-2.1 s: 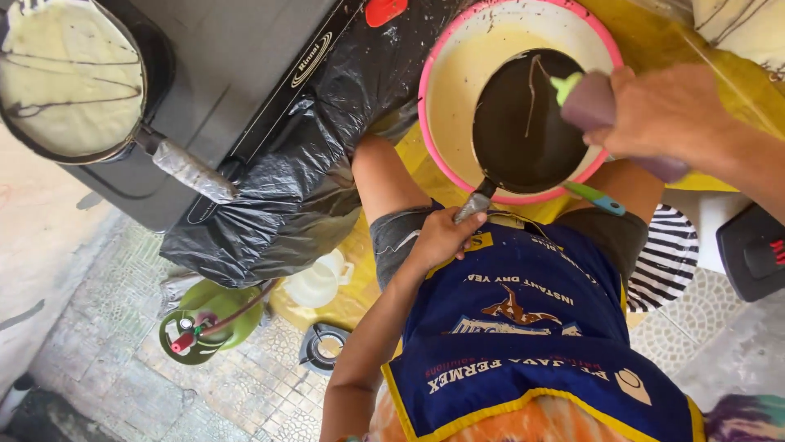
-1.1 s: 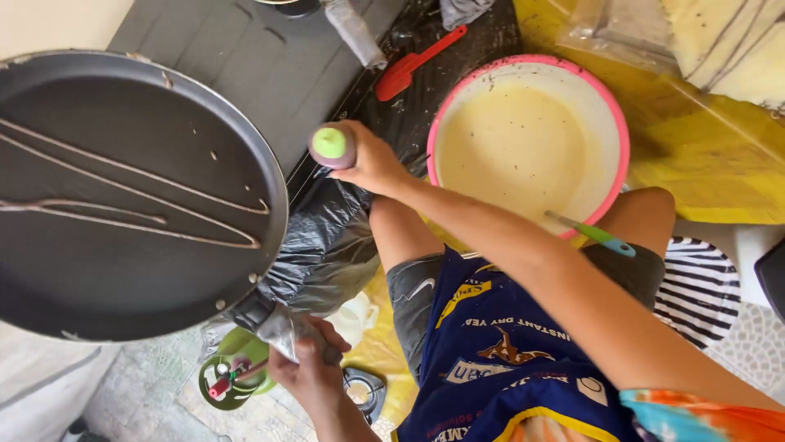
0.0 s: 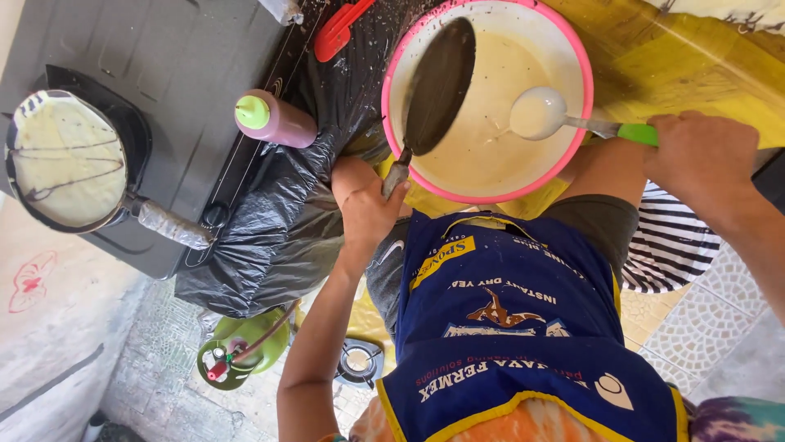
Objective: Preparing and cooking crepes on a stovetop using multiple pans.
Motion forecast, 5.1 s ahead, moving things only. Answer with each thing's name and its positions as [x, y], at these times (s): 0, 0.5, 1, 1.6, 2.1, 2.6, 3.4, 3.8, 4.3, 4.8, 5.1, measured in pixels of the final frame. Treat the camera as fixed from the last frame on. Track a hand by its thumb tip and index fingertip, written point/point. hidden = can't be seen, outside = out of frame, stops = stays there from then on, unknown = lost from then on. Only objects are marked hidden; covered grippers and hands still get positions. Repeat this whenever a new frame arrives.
black crepe pan with wrapped handle: [439, 86] [447, 67] [435, 76] [479, 83] [501, 84] [536, 76] [481, 64] [455, 38] [444, 31] [426, 43] [428, 51]
ladle with green handle: [586, 124] [531, 90] [535, 45] [542, 65] [588, 49] [606, 27] [541, 148] [547, 155] [551, 160] [591, 74] [576, 113]
left hand: [404, 186]/[384, 201] [410, 148]/[410, 177] [412, 180]/[429, 195] [433, 143]/[439, 173] [450, 186]/[444, 202] [482, 209]/[481, 215] [402, 169]/[381, 168] [415, 168]/[385, 181] [410, 169]/[401, 187] [402, 168]/[393, 182] [404, 165]/[387, 165]
right hand: [656, 150]/[661, 126] [615, 133]/[613, 97] [622, 108]/[617, 61] [621, 123]/[628, 82] [640, 127]/[651, 86] [659, 116]/[670, 68] [565, 173]/[564, 169] [556, 169]/[562, 174] [563, 174]/[563, 181] [609, 133]/[609, 107] [613, 161]/[619, 142]

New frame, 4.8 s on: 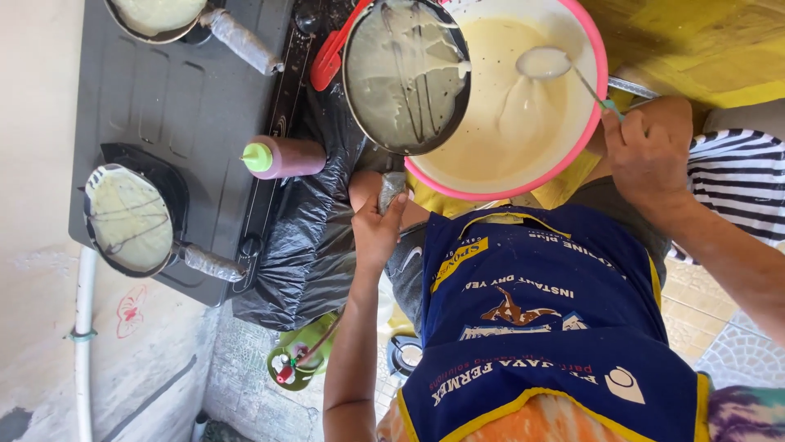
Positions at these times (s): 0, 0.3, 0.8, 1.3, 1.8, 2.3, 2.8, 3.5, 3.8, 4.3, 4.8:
black crepe pan with wrapped handle: [406, 76] [411, 81] [452, 72] [420, 78] [452, 109] [447, 111] [436, 134] [119, 246] [133, 233] [147, 210] [147, 210]
black crepe pan with wrapped handle: [129, 221] [129, 221] [129, 221] [129, 221] [129, 221] [129, 221] [138, 236] [232, 93] [374, 95] outside outside
ladle with green handle: [579, 79] [581, 111] [529, 106] [560, 126] [551, 172] hidden hidden [587, 164] stops
left hand: [401, 198]/[396, 210] [406, 192]/[390, 193] [429, 179]/[431, 189] [410, 188]/[405, 204] [417, 196]/[405, 202] [459, 202]/[465, 213] [455, 213]/[462, 229] [218, 265]/[237, 262] [203, 279]/[224, 262] [366, 235]/[399, 234] [393, 222]/[420, 224]
right hand: [618, 129]/[613, 103] [634, 153]/[639, 131] [588, 160]/[594, 127] [611, 172]/[623, 147] [581, 182]/[574, 165] [407, 196]/[403, 190] [217, 273]/[241, 256] [409, 160]/[372, 151] [534, 170]/[486, 158] outside outside

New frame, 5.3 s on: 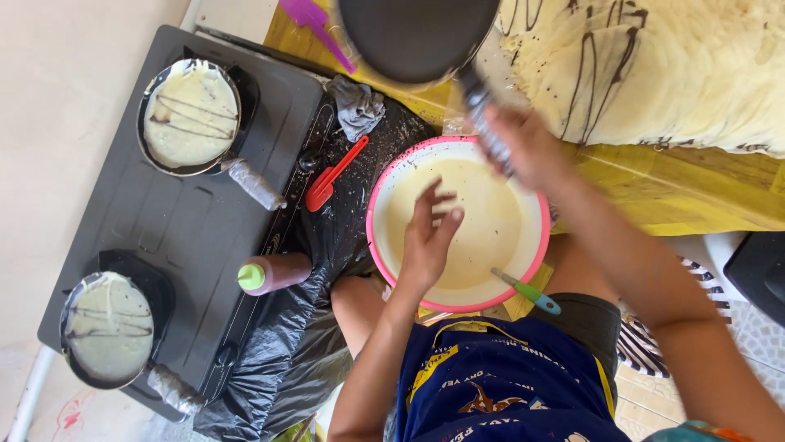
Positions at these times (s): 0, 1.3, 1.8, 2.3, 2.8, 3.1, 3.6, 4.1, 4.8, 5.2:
black crepe pan with wrapped handle: [415, 25] [333, 274] [433, 265] [232, 276] [240, 286] [403, 263] [406, 232] [416, 225] [382, 214] [424, 218]
squeeze bottle with green cap: [275, 273] [434, 267] [545, 283] [389, 247] [311, 266] [273, 275] stops
ladle with green handle: [524, 290] [524, 290] [524, 290] [524, 290] [519, 288] [516, 287] [537, 239] [482, 239] [456, 230] [470, 234]
left hand: [460, 215]/[441, 185] [374, 364]/[371, 375] [446, 352]/[443, 356] [329, 380]/[320, 383] [340, 415]/[337, 408] [401, 348]/[402, 361] [386, 315]/[370, 320] [391, 289]/[396, 306] [414, 311]/[419, 313] [406, 290]/[419, 309]
right hand: [494, 109]/[486, 124] [410, 293]/[418, 234] [522, 299]/[540, 257] [391, 280]/[381, 216] [360, 275]/[354, 250] [545, 291]/[557, 296] [601, 257]/[601, 243] [548, 264]/[543, 241] [544, 282]/[523, 242] [544, 272]/[533, 246]

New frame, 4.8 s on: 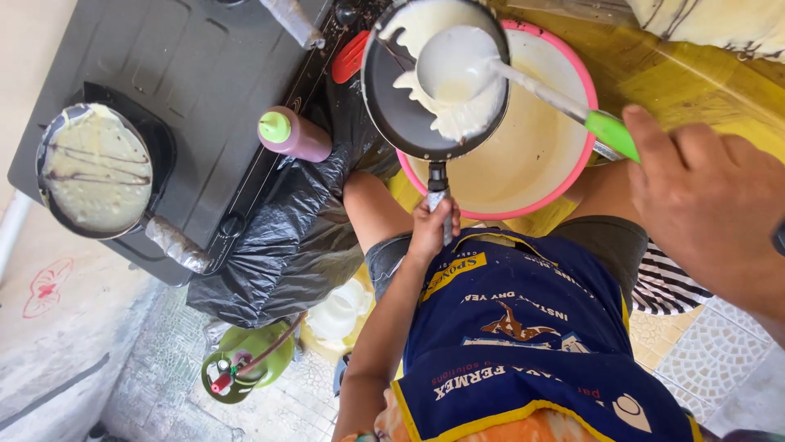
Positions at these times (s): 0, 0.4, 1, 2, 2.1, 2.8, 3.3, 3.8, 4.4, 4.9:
black crepe pan with wrapped handle: [435, 79] [493, 83] [534, 123] [538, 57] [514, 61] [519, 79] [499, 99] [418, 53] outside outside
black crepe pan with wrapped handle: [292, 21] [292, 21] [292, 21] [292, 21] [292, 21] [292, 21] [292, 21] outside outside outside
ladle with green handle: [540, 93] [548, 106] [614, 99] [647, 66] [649, 68] [547, 182] [560, 195] [574, 209] stops
left hand: [447, 201]/[451, 205] [450, 171]/[457, 196] [480, 229]/[472, 232] [482, 187]/[473, 192] [463, 179]/[453, 189] [426, 176]/[417, 180] [443, 193]/[431, 198] [410, 173]/[423, 182] [268, 9]/[294, 13] [401, 140]/[454, 170]
right hand: [644, 158]/[639, 104] [638, 153]/[639, 117] [680, 158]/[694, 119] [729, 135]/[754, 88] [718, 131]/[744, 87] [573, 199]/[572, 201] [509, 142]/[507, 117] [243, 1]/[248, 20] [621, 60]/[575, 57] outside

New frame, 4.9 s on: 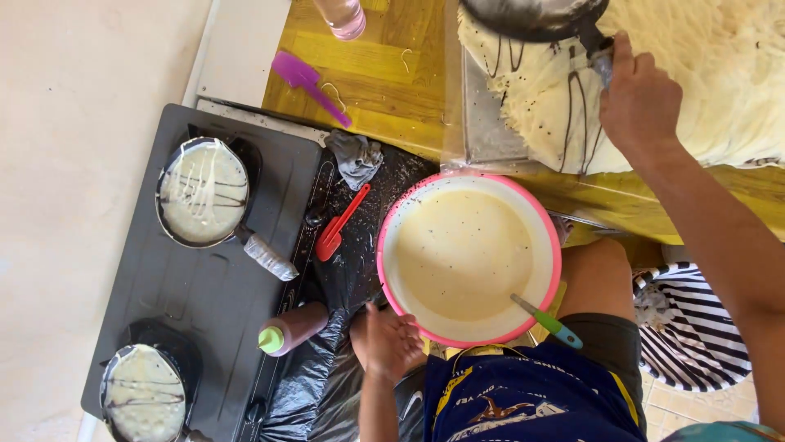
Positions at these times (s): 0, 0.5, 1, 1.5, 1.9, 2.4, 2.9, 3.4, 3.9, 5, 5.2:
black crepe pan with wrapped handle: [534, 12] [514, 26] [203, 304] outside [380, 308] [446, 302] [299, 298] [153, 408] [384, 287] [377, 264] [372, 265]
squeeze bottle with green cap: [293, 329] [293, 329] [289, 323] [285, 316] [464, 312] [559, 319] [427, 268] [304, 315] [278, 322] stops
ladle with green handle: [546, 320] [546, 320] [546, 320] [546, 320] [546, 320] [546, 320] [546, 320] [546, 320] [505, 295] [447, 263] [434, 249]
left hand: [357, 306]/[409, 318] [393, 315]/[421, 329] [392, 362]/[369, 341] outside [409, 397]/[412, 406] [456, 382]/[454, 400] [370, 399]/[371, 395] outside [405, 370]/[408, 387] [377, 324]/[385, 344] [367, 334]/[385, 350]
right hand: [611, 85]/[622, 35] [629, 56]/[630, 19] [377, 323]/[359, 353] [287, 342]/[294, 297] [449, 335]/[454, 273] [542, 332]/[557, 284] [436, 294]/[430, 241] [315, 344]/[301, 295] [532, 289]/[553, 298] [530, 282]/[512, 265] [517, 269]/[498, 249]

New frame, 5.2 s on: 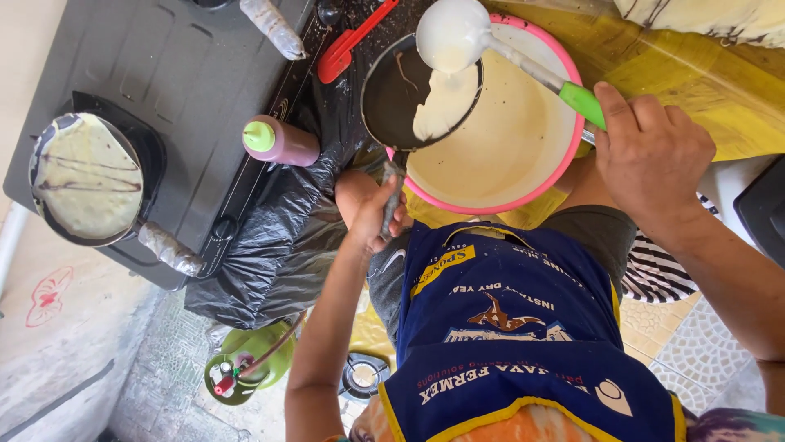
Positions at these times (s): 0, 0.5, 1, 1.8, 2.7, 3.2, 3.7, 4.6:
black crepe pan with wrapped handle: [86, 179] [86, 179] [86, 179] [86, 179] [86, 179] [86, 179] [86, 179] [155, 75]
black crepe pan with wrapped handle: [421, 92] [427, 61] [488, 123] [545, 99] [466, 91] [493, 99] [466, 120] [93, 181]
ladle with green handle: [525, 66] [518, 109] [544, 112] [595, 69] [572, 142] [541, 179] [515, 208] [515, 208]
left hand: [390, 178]/[403, 201] [443, 184]/[451, 195] [452, 173]/[442, 203] [500, 227]/[498, 229] [416, 185]/[391, 189] [414, 185]/[399, 194] [380, 243]/[360, 232] [185, 224]/[214, 223]
right hand: [608, 119]/[605, 82] [633, 157]/[623, 127] [615, 162]/[621, 130] [678, 135]/[671, 101] [600, 165]/[623, 163] [564, 198]/[561, 192] [365, 233]/[350, 222] [277, 143]/[252, 164]

